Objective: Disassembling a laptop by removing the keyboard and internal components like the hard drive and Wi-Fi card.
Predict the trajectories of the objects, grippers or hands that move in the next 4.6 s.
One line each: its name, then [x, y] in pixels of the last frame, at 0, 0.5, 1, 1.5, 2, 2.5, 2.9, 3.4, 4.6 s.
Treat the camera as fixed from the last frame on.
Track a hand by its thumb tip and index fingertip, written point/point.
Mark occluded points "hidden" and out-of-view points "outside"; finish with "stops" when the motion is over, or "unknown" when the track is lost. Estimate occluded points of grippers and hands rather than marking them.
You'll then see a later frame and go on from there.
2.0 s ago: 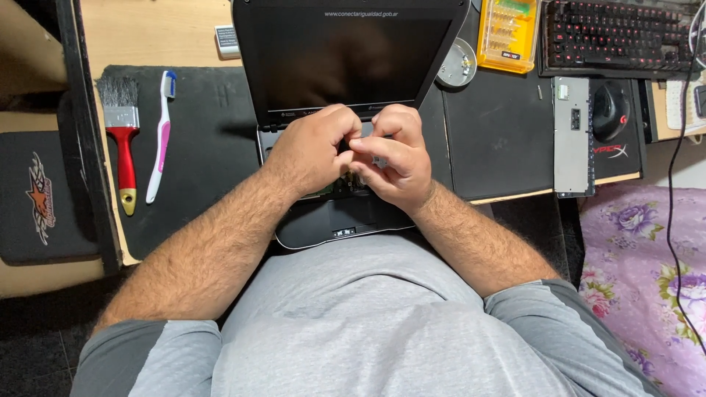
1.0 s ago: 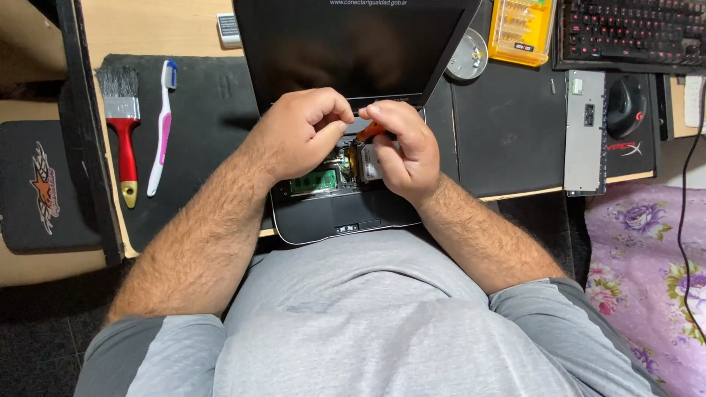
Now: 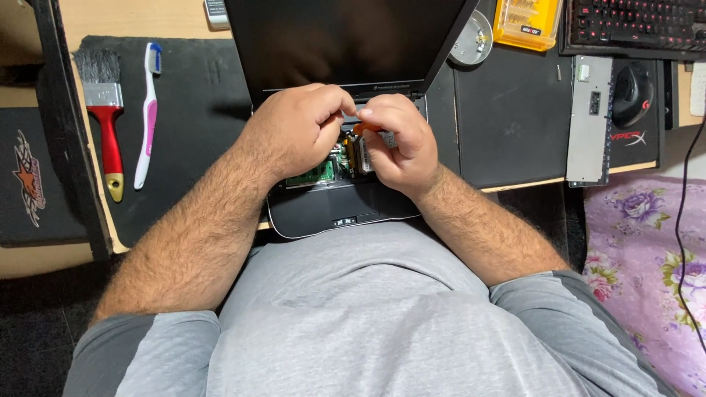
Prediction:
small orange-handled screwdriver: [365, 128] [365, 131] [363, 128] [363, 128] [357, 129] [368, 127] [369, 127] [379, 132] [382, 171]
left hand: [338, 116]/[349, 114] [338, 115]/[349, 113] [339, 116]/[350, 114] [342, 118]/[349, 112] [341, 123]/[349, 115] [340, 121]/[349, 113] [339, 121]/[349, 113] [350, 142]/[348, 122] [365, 166]/[358, 163]
right hand: [365, 128]/[360, 114] [367, 132]/[360, 120] [365, 128]/[358, 116] [366, 126]/[357, 113] [360, 130]/[357, 115] [365, 128]/[360, 107] [365, 130]/[363, 106] [378, 137]/[383, 119] [361, 161]/[359, 159]

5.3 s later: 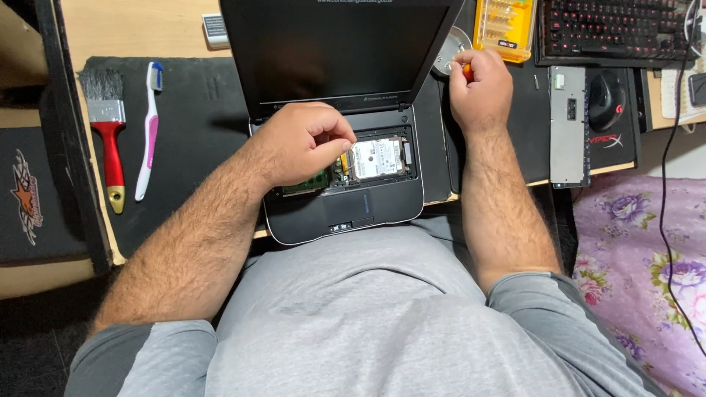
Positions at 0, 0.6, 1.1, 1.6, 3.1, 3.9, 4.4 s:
small orange-handled screwdriver: [468, 71] [368, 172] [360, 174] [359, 179] [353, 180] [360, 186] [358, 177]
left hand: [346, 143]/[350, 149] [344, 139]/[351, 140] [344, 146]/[350, 146] [336, 143]/[350, 147] [343, 174]/[352, 171] [363, 188]/[358, 177] [365, 185]/[357, 178]
right hand: [457, 66]/[456, 65] [373, 172]/[370, 163] [365, 169]/[360, 162] [368, 178]/[363, 170] [359, 186]/[360, 175] [361, 196]/[357, 179] [367, 181]/[352, 172]

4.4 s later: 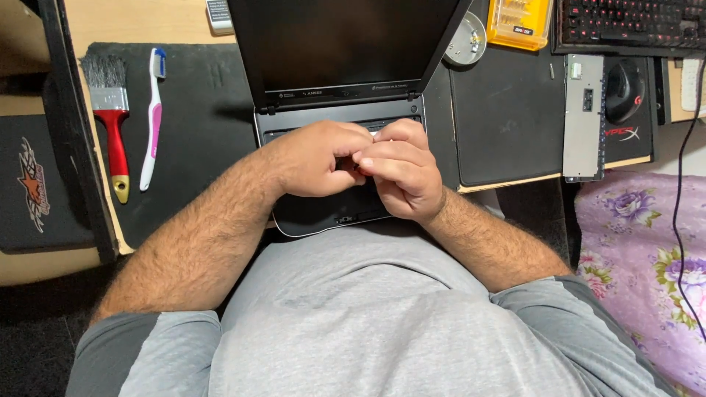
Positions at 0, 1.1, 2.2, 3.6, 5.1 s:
right hand: [372, 173]/[358, 164] [365, 176]/[362, 159] [360, 194]/[359, 174] [359, 191]/[359, 175] [361, 183]/[357, 162]

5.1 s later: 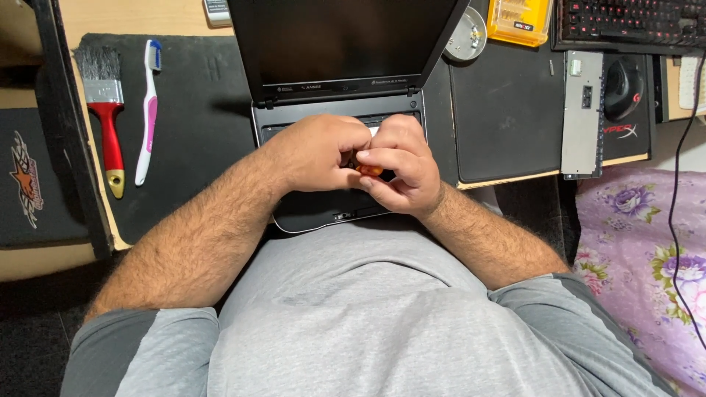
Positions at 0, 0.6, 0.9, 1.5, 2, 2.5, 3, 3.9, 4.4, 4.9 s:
small orange-handled screwdriver: [370, 169] [381, 162] [372, 163] [376, 161] [373, 162] [383, 160] [380, 162] [376, 162] [374, 166] [370, 161]
left hand: [368, 178]/[363, 166] [349, 139]/[351, 136] [350, 144]/[353, 140] [349, 154]/[354, 145] [353, 160]/[355, 150] [352, 158]/[356, 149] [351, 159]/[352, 151] [352, 159]/[352, 152] [353, 160]/[352, 153] [359, 170]/[356, 169]
right hand: [361, 177]/[357, 156] [373, 165]/[373, 143] [366, 166]/[361, 151] [370, 163]/[372, 148] [363, 165]/[361, 149] [374, 165]/[379, 146] [369, 166]/[372, 150] [366, 164]/[367, 149] [363, 165]/[361, 153] [365, 165]/[363, 145]

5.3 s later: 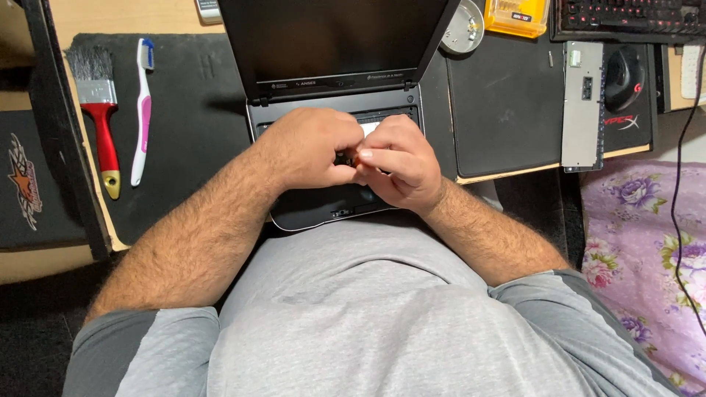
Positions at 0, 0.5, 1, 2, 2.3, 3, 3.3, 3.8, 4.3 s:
small orange-handled screwdriver: [360, 161] [375, 154] [359, 162] [393, 143] [402, 151] [390, 162] [466, 67] [464, 51] [464, 52]
left hand: [360, 175]/[352, 161] [366, 173]/[380, 129] [364, 175]/[381, 123] [358, 157]/[348, 153] [362, 151]/[358, 154] [382, 152]/[395, 152] [393, 210]/[398, 196] outside outside
right hand: [359, 166]/[356, 157] [360, 172]/[358, 161] [357, 170]/[353, 154] [397, 148]/[404, 129] [382, 153]/[385, 139] [378, 154]/[378, 146] [464, 64]/[464, 64] [462, 49]/[462, 46] [463, 49]/[462, 50]

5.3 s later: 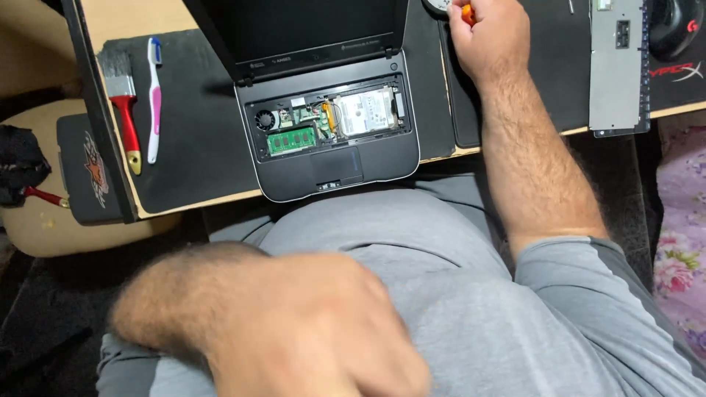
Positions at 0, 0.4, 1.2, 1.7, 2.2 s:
small orange-handled screwdriver: [468, 14] [466, 33] [483, 38] stops
left hand: outside/[330, 372] [255, 155]/[250, 152] [281, 152]/[279, 147] [314, 110]/[311, 120] [349, 126]/[333, 146]
right hand: [456, 9]/[457, 14] [458, 35]/[468, 32] [389, 94]/[406, 100] [386, 99]/[403, 103] [387, 101]/[403, 106]

